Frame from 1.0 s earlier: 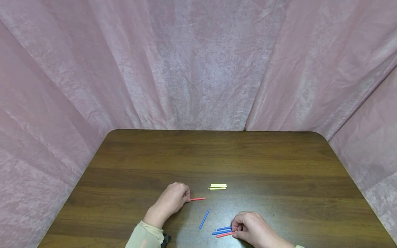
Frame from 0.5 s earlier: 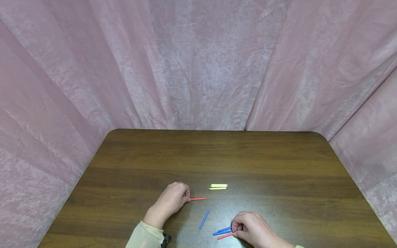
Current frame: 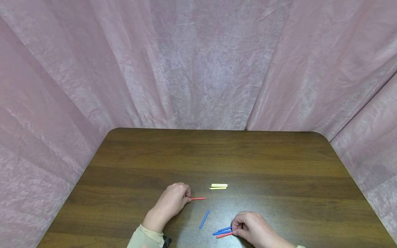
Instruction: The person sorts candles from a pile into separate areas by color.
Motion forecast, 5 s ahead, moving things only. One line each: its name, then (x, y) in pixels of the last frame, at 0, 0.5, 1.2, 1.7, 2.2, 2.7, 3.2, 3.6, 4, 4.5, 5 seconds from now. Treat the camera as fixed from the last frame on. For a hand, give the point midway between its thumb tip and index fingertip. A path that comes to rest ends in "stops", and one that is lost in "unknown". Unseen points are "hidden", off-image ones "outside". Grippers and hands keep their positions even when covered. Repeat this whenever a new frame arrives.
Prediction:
red candle: (225, 235) (225, 227) (223, 213) (219, 207) (216, 204) (211, 202) (205, 200) (201, 199) (199, 200) stops
left hand: (188, 198) (191, 203) (198, 215) (201, 221) (202, 224) (202, 227) stops
right hand: (230, 231) (230, 225) (228, 213) (225, 208) (222, 204) (216, 201) (211, 199) (207, 198) stops

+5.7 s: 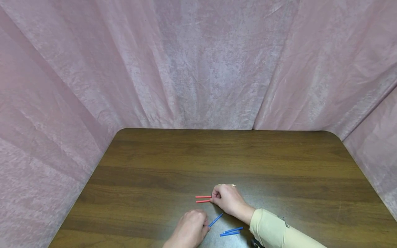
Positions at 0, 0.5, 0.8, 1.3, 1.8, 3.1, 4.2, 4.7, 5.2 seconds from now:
blue candle: (215, 220) (215, 221) (215, 221) (216, 221) (216, 220) (216, 219) (219, 214) (221, 210) (226, 208)
left hand: (205, 227) (203, 226) (202, 226) (201, 225) (202, 224) (205, 222) (208, 216) (208, 211) (214, 207)
right hand: (210, 199) (210, 199) (211, 198) (216, 199) (220, 200) (228, 209) (233, 220) (235, 225) (237, 226)

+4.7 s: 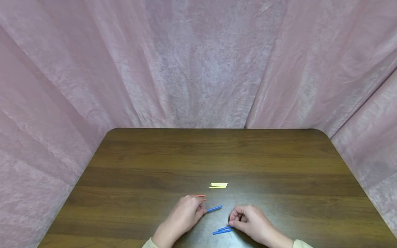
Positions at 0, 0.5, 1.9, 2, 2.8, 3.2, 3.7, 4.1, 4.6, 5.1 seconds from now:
blue candle: (213, 209) (219, 206) (229, 200) (229, 200) (234, 200) stops
left hand: (201, 210) (206, 205) (217, 200) (218, 200) (221, 199) stops

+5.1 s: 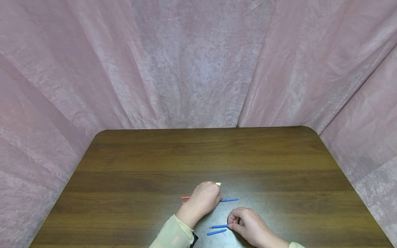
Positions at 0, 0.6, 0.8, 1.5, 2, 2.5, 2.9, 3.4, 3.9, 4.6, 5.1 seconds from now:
blue candle: (220, 226) (222, 222) (224, 221) (226, 219) (228, 216) (230, 211) (231, 208) (231, 204) (231, 202) (231, 197) (231, 198)
left hand: (216, 197) (215, 199) (215, 201) (212, 204) (209, 211) (207, 221) (207, 228) (207, 232) stops
right hand: (227, 225) (229, 221) (230, 219) (232, 217) (234, 214) (235, 210) (237, 206) (237, 202) (236, 201) (236, 196) (236, 196)

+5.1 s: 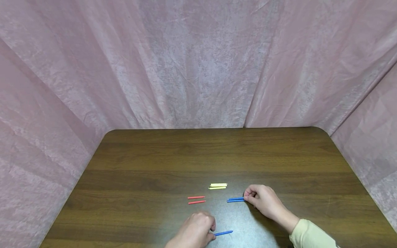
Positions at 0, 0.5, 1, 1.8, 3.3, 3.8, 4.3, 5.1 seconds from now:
blue candle: (223, 233) (222, 233) (223, 233) (222, 232) (221, 218) (222, 213) (225, 208) (232, 200)
left hand: (212, 234) (211, 234) (211, 233) (209, 232) (209, 220) (211, 214) (214, 208) (218, 201)
right hand: (242, 197) (243, 198) (243, 198) (243, 198) (243, 199) (243, 200) (244, 205) (243, 213)

